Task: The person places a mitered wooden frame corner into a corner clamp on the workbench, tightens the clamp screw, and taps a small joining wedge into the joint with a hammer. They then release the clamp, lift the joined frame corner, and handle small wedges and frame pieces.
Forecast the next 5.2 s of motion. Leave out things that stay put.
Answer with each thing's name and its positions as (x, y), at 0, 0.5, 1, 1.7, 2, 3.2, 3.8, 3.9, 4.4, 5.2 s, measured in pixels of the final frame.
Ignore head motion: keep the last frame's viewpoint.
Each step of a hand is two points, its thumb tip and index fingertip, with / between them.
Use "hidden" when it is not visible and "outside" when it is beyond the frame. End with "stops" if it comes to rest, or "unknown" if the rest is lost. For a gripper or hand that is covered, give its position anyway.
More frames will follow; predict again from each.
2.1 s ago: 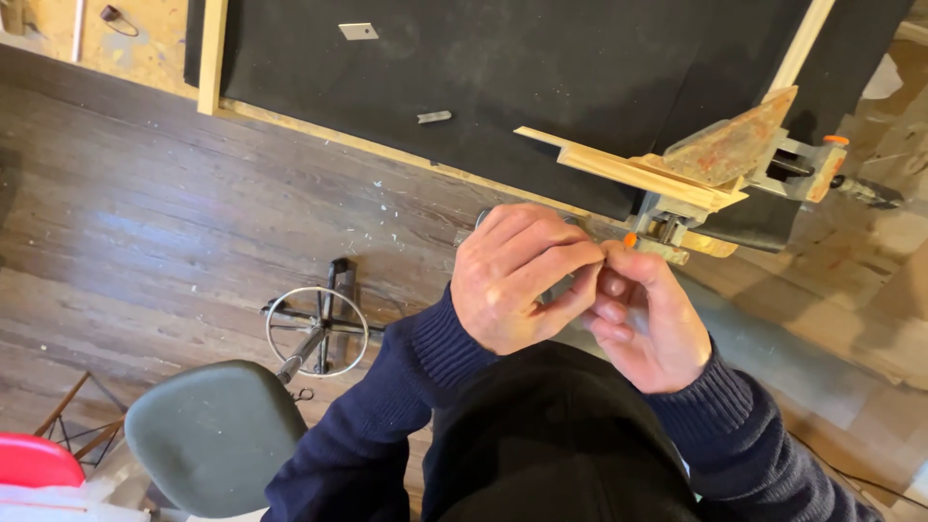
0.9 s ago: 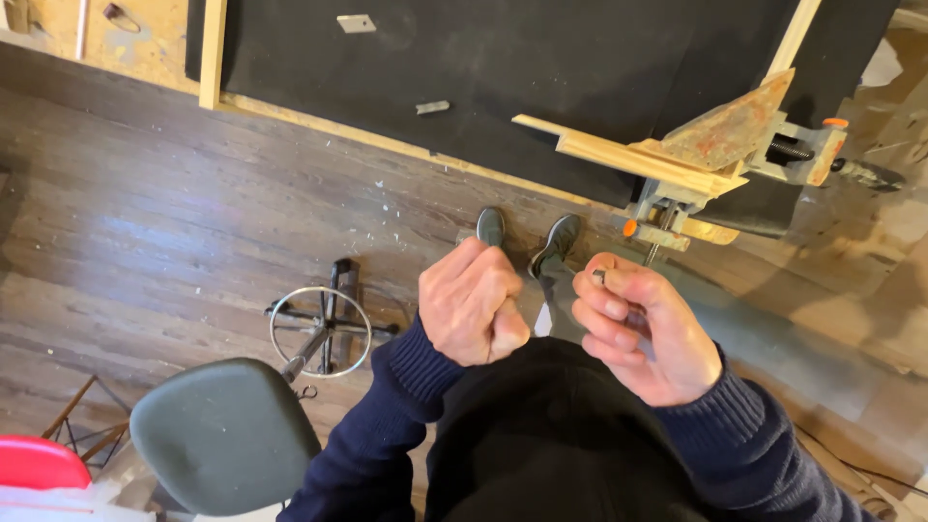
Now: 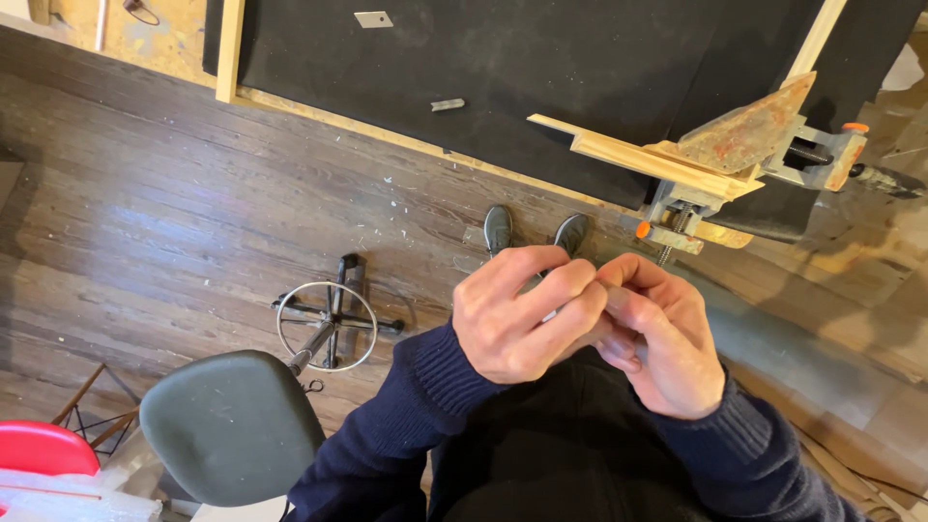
small metal joining wedge: (607, 286) (608, 287) (604, 300) (582, 278) (580, 266) hidden hidden hidden hidden hidden
wooden-handled hammer: hidden hidden hidden hidden outside hidden (891, 148) (858, 151) (839, 150) (823, 152)
left hand: (593, 314)/(594, 286) (598, 308)/(591, 287) (593, 304)/(587, 295) (551, 280)/(558, 260) (567, 276)/(569, 259) (698, 205)/(699, 193) (724, 202)/(737, 193) (728, 201)/(734, 191) (723, 196)/(729, 188) (719, 197)/(727, 184)
right hand: (617, 296)/(606, 297) (626, 294)/(618, 290) (615, 305)/(624, 295) (600, 290)/(600, 278) (598, 282)/(599, 261) outside (753, 205)/(777, 211) (741, 202)/(764, 205) (736, 193)/(760, 202) (731, 187)/(752, 195)

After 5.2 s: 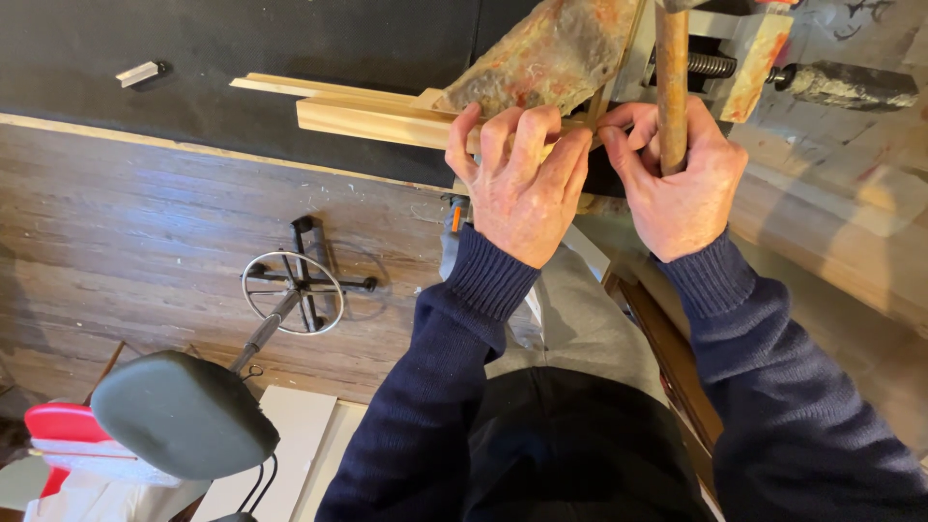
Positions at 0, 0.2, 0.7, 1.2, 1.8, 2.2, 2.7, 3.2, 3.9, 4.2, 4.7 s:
wooden-handled hammer: (671, 75) (694, 73) (703, 233) (654, 246) (641, 247) (677, 270) (800, 375) (695, 352) (670, 274) (687, 279) (644, 260)
left hand: (582, 149)/(582, 130) (583, 146)/(581, 135) (583, 151)/(582, 138) (580, 156)/(576, 142) (579, 157)/(578, 145) (579, 157)/(580, 144) (580, 138)/(572, 29) (560, 140)/(580, 1) (569, 136)/outside (567, 130)/outside (558, 137)/outside
right hand: (612, 127)/(641, 137) (634, 135)/(658, 139) (698, 299)/(723, 256) (675, 302)/(696, 253) (669, 300)/(691, 255) (687, 307)/(711, 258) (762, 386)/(816, 300) (699, 374)/(711, 344) (679, 315)/(694, 303) (679, 315)/(690, 300) (672, 301)/(687, 291)

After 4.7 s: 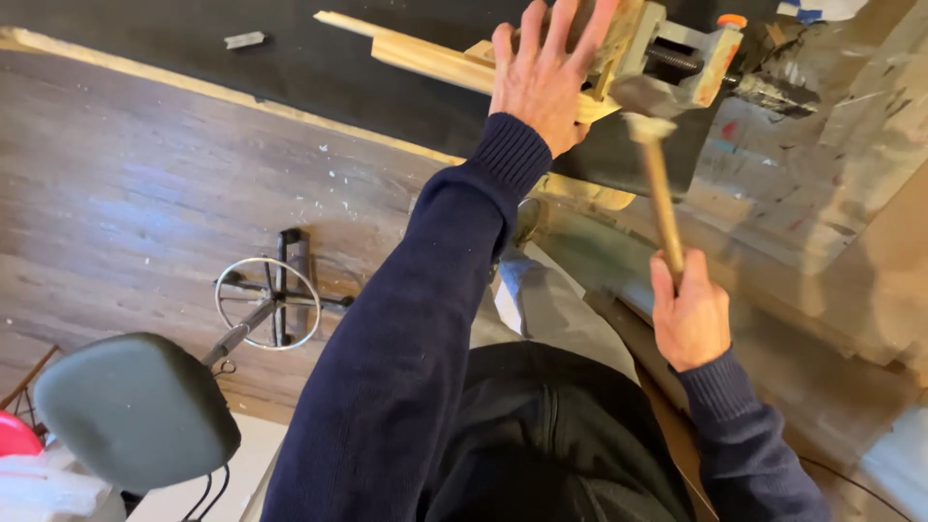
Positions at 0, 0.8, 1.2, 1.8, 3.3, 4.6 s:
wooden-handled hammer: (658, 188) (662, 184) (701, 171) outside hidden hidden
worn black clamp screw handle: (776, 96) (776, 96) (776, 96) hidden (773, 84) (805, 72)
worn black clamp screw handle: hidden hidden hidden hidden (496, 248) (496, 276)
left hand: (576, 121)/outside (571, 126)/outside (572, 124)/outside (574, 112)/outside (517, 265)/(500, 289) (471, 274)/(511, 289)
right hand: (667, 263)/(678, 257) (656, 260)/(672, 262) (673, 253)/(682, 247) (751, 111)/(737, 91) (737, 151)/(756, 154) (803, 131)/(783, 126)

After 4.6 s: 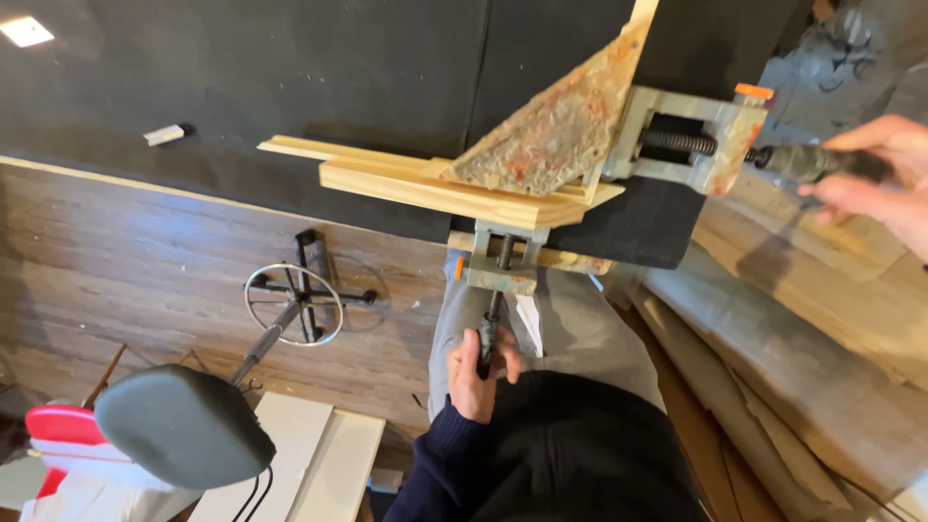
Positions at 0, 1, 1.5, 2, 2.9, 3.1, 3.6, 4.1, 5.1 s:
L-shaped mitered wooden frame corner: (435, 168) (435, 168) (435, 168) (435, 168) (435, 168) (576, 173) (582, 199) hidden hidden
paint-stained triangular board: (558, 130) (558, 130) (558, 130) (556, 112) (448, 17) outside stops
worn black clamp screw handle: (824, 164) (809, 172) (819, 170) (817, 141) (817, 141) (817, 141) (817, 141) (817, 141) hidden
left hand: (466, 331)/(510, 340) (462, 324)/(499, 335) (528, 210)/(458, 139) (556, 172)/(494, 69) (463, 103)/outside (509, 173)/(481, 104) (418, 197)/(380, 95) unknown
right hand: (835, 170)/(812, 160) (802, 190)/(831, 191) (810, 171)/(859, 153) unknown

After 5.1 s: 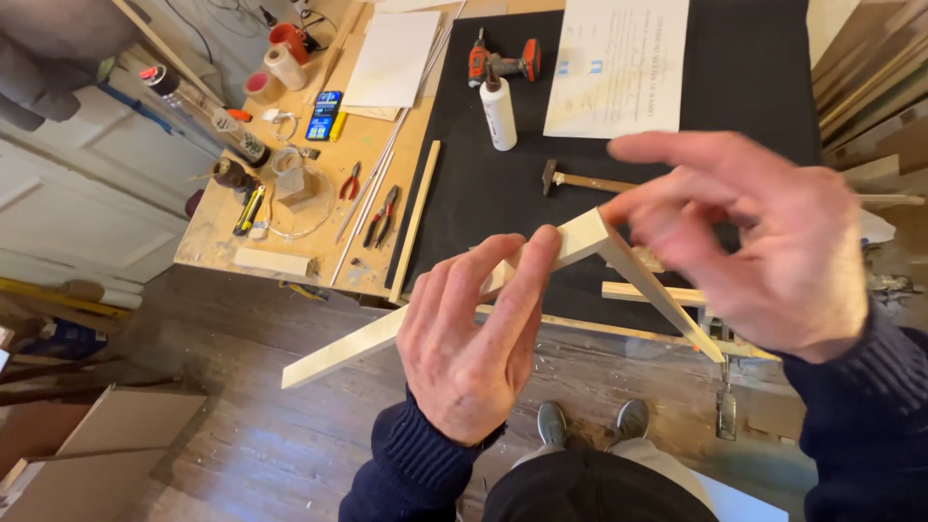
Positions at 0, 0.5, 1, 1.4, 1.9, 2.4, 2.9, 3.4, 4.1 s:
L-shaped mitered wooden frame corner: (584, 235) (652, 265) (605, 328) (375, 359) (390, 382) (418, 350) (419, 330) stops
left hand: (531, 282)/(544, 228) (559, 314)/(595, 252) (533, 350)/(561, 304) (377, 390)/(364, 358) (400, 409)/(385, 405) (421, 375)/(407, 370) (411, 390)/(394, 383) (445, 396)/(507, 363) (433, 359)/(470, 327)
right hand: (632, 227)/(628, 151) (679, 352)/(721, 181) (742, 466)/(706, 319) (776, 457)/(740, 344) (545, 429)/(528, 418) (530, 422)/(536, 400) (563, 449)/(520, 429) (498, 440)/(499, 418) (494, 474)/(491, 454)

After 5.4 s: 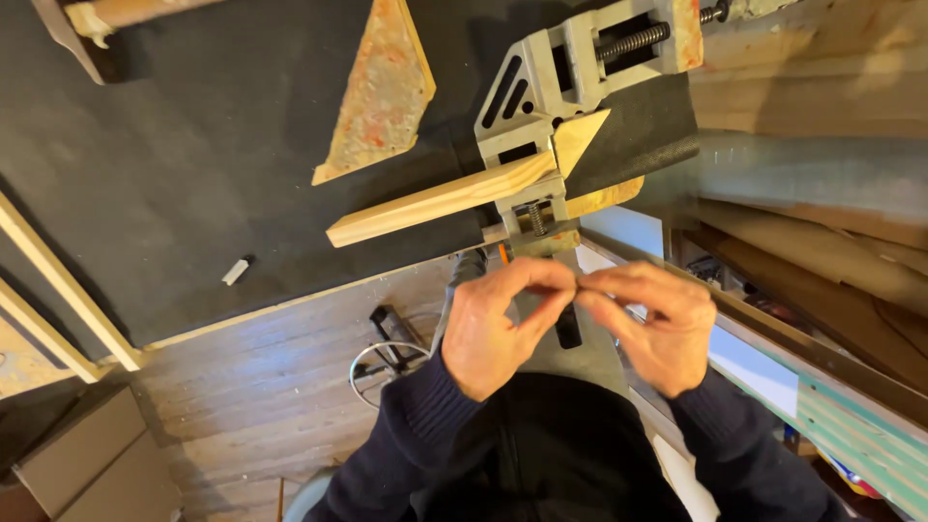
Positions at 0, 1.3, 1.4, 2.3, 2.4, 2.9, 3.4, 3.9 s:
left hand: (560, 294)/(556, 273) (537, 201)/(534, 158) stops
right hand: (594, 294)/(594, 276) (602, 162)/(599, 148) (603, 169)/(598, 154) (599, 166)/(597, 153) (596, 171)/(594, 156) stops

